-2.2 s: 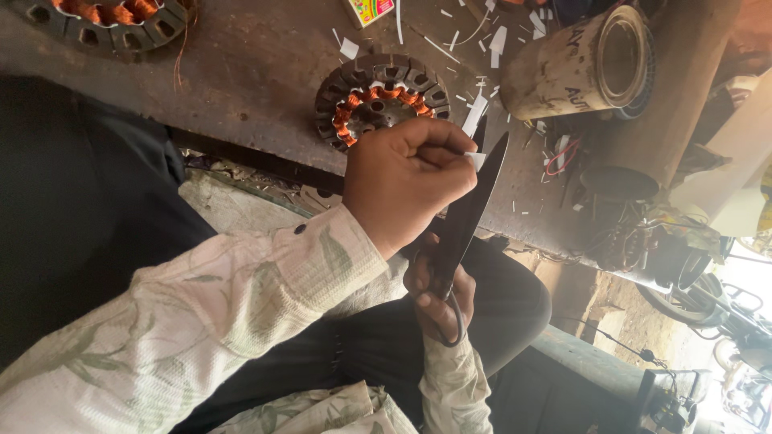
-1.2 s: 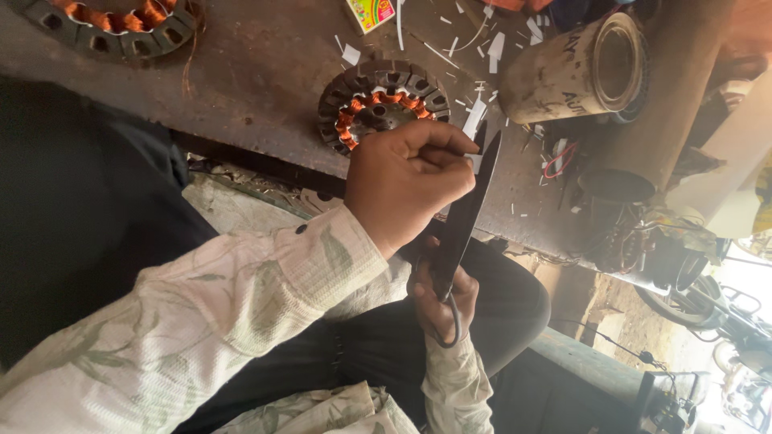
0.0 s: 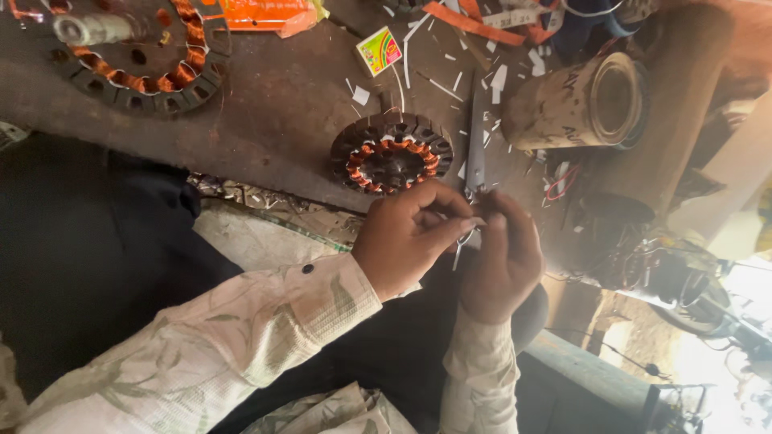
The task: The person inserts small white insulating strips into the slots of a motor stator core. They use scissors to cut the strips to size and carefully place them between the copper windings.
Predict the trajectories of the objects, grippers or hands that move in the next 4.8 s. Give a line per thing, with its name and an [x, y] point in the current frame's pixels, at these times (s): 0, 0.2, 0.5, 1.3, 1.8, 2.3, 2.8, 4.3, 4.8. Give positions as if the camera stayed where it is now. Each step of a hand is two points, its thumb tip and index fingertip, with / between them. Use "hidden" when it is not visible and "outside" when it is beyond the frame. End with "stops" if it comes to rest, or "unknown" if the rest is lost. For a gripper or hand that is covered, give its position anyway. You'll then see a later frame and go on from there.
small white insulating strip: [478, 222] [475, 223] [481, 226] [471, 228] [485, 230] [467, 227] [482, 232] [464, 234] [475, 228]
left hand: [468, 226]/[464, 215] [467, 226]/[467, 214] [472, 228]/[470, 222] [459, 217]/[460, 215] [473, 231]/[478, 219] [458, 227]/[458, 218] [470, 228]/[463, 211] [456, 228]/[452, 221] [462, 208]/[457, 197]
right hand: [491, 218]/[495, 200] [476, 231]/[482, 217] [477, 233]/[489, 222] [466, 237]/[482, 226] [486, 233]/[488, 230] [474, 232]/[471, 230] [485, 237]/[495, 229] [471, 244]/[472, 233] [475, 234]/[486, 231]

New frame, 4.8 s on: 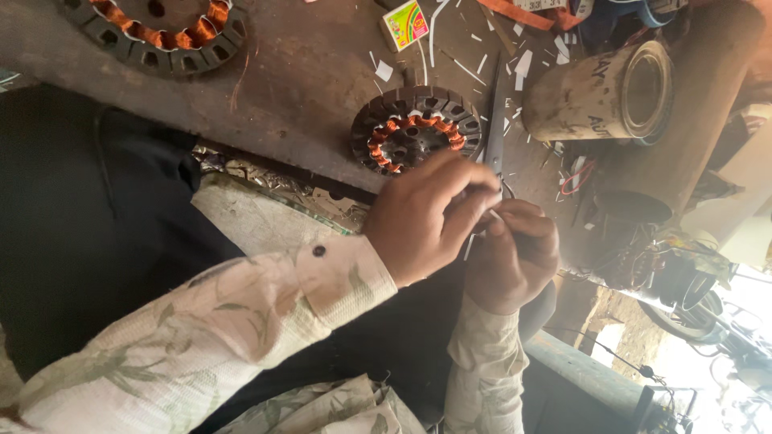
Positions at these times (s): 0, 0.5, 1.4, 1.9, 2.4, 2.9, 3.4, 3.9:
small copper-wound stator with shaft: [416, 135] [432, 131] [429, 152] [429, 150] [428, 155] [428, 162] stops
small white insulating strip: [495, 215] [478, 136] [457, 166] stops
left hand: [489, 191]/[485, 179] [449, 139]/[460, 79] [439, 160]/[460, 127] [438, 161]/[457, 124] [443, 165]/[460, 129] stops
right hand: [495, 220]/[506, 218] [480, 137]/[490, 134] [457, 168]/[464, 170] [457, 166]/[463, 170] [463, 169]/[468, 169] [466, 175]/[472, 167] stops

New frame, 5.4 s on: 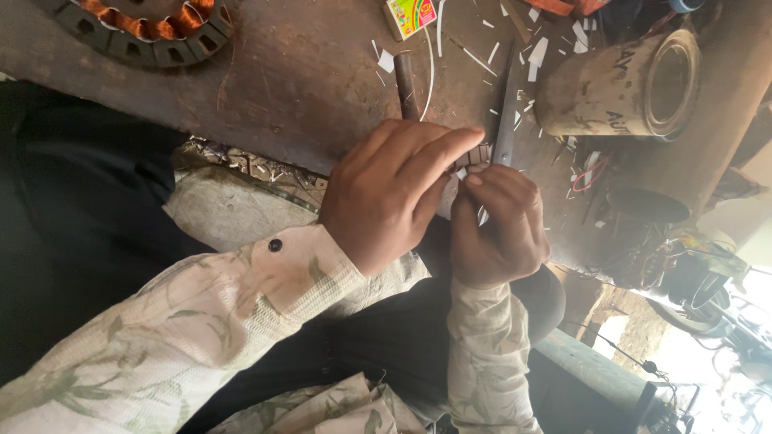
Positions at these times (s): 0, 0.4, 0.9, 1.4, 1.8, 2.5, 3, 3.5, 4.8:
small copper-wound stator with shaft: [437, 164] [430, 147] [415, 132] [426, 162] [424, 161] [424, 163] [426, 166] [428, 166] [433, 173]
small white insulating strip: [461, 174] [497, 185] [493, 177] [489, 169] [485, 184] [449, 179] [452, 182] [458, 181] hidden
left hand: [443, 172]/[469, 134] [431, 175]/[454, 154] [394, 147]/[417, 124] [421, 188]/[441, 170] [421, 193]/[440, 174] [428, 194]/[440, 175] [424, 191]/[440, 174] [431, 195]/[448, 176] [432, 199]/[444, 183]
right hand: [467, 183]/[475, 181] [496, 191]/[516, 192] [484, 203]/[494, 190] [493, 174]/[510, 169] [480, 181]/[500, 179] [448, 181]/[460, 189] [454, 187]/[468, 190] [461, 188]/[473, 186] [461, 188]/[471, 178]

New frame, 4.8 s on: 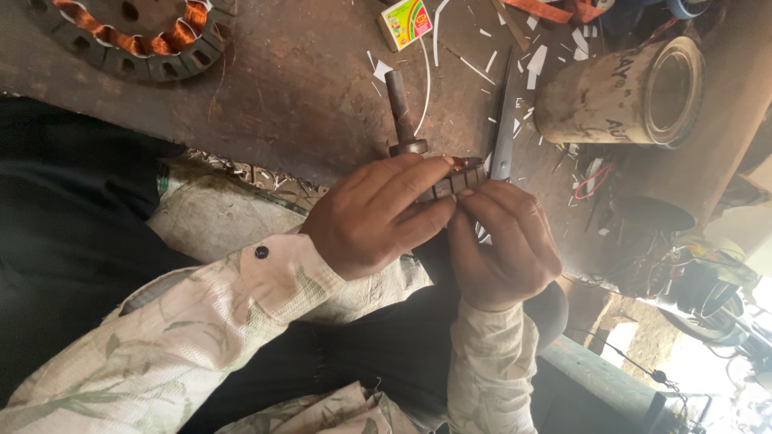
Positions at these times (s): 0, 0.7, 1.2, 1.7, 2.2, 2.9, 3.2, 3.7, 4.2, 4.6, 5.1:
small copper-wound stator with shaft: [432, 189] [421, 182] [420, 181] [421, 189] [424, 187] [422, 179] [421, 161] [426, 164] [430, 170] [377, 131] [393, 169]
left hand: [431, 214]/[443, 199] [421, 190]/[440, 158] [436, 203]/[435, 161] [435, 203]/[435, 171] [430, 203]/[445, 169] [428, 188]/[444, 164] [421, 173]/[432, 136] [441, 179]/[447, 149] [434, 141]/[451, 110] [406, 102]/[420, 88] [430, 154]/[423, 149]
right hand: [460, 202]/[469, 194] [472, 198]/[492, 186] [459, 204]/[472, 160] [454, 203]/[465, 169] [458, 202]/[472, 164] [451, 192]/[468, 162] [468, 185]/[502, 175] [483, 183]/[498, 161] [449, 203]/[474, 163] [412, 237]/[408, 235] [434, 180]/[460, 134]

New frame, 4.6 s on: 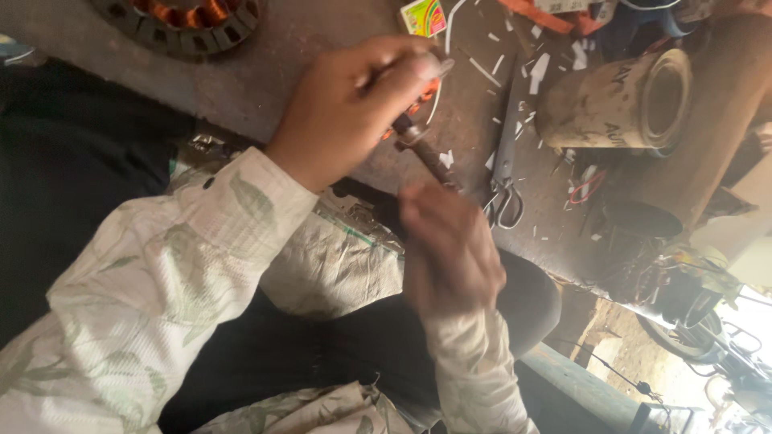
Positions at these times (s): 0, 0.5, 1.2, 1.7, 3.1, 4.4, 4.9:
small copper-wound stator with shaft: [392, 106] [405, 145] [412, 142] [395, 139] [404, 161] [423, 152] [409, 149]
left hand: [423, 75]/[434, 68] [442, 127]/[434, 127] [440, 121]/[421, 126] [413, 73]/[390, 101] [415, 67]/[399, 126] [427, 165]/[431, 136] [408, 151]/[432, 119]
right hand: [421, 210]/[419, 203] [443, 160]/[471, 114] [428, 154]/[457, 121] [400, 180]/[430, 150] [399, 198]/[423, 162] [437, 185]/[466, 136] [475, 202]/[451, 150]

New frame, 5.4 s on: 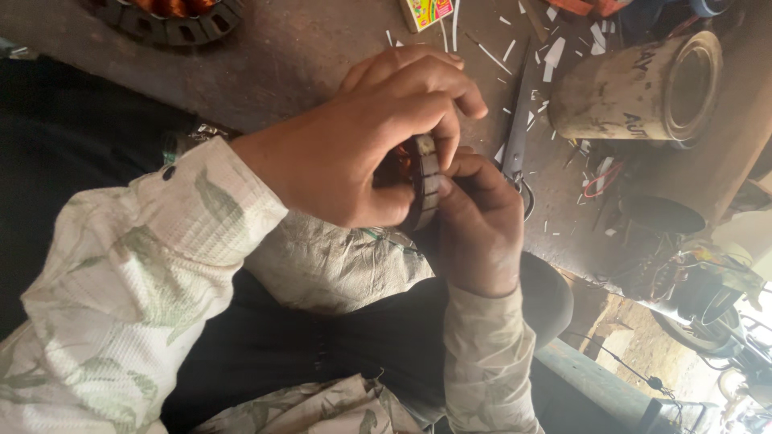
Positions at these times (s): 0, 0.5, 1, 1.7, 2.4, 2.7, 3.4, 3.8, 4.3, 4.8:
small copper-wound stator with shaft: [413, 175] [423, 174] [411, 176] [393, 143] [429, 144] [400, 174] [386, 187] [387, 186] [395, 199] [411, 183]
left hand: [406, 199]/[431, 168] [415, 212]/[437, 173] [403, 205]/[431, 168] [456, 160]/outside [430, 69]/[432, 74] [413, 77]/[431, 115] [442, 115]/[464, 125] [439, 106]/[466, 125] [456, 90]/[472, 45] [449, 149]/[416, 153]
right hand: [444, 183]/[435, 168] [460, 194]/[417, 157] [442, 201]/[437, 176] [423, 179]/[477, 129] [421, 182]/[466, 143] [450, 198]/[456, 179] [422, 190]/[435, 179] [421, 189]/[436, 186] [431, 202]/[443, 155] [429, 182]/[454, 140]

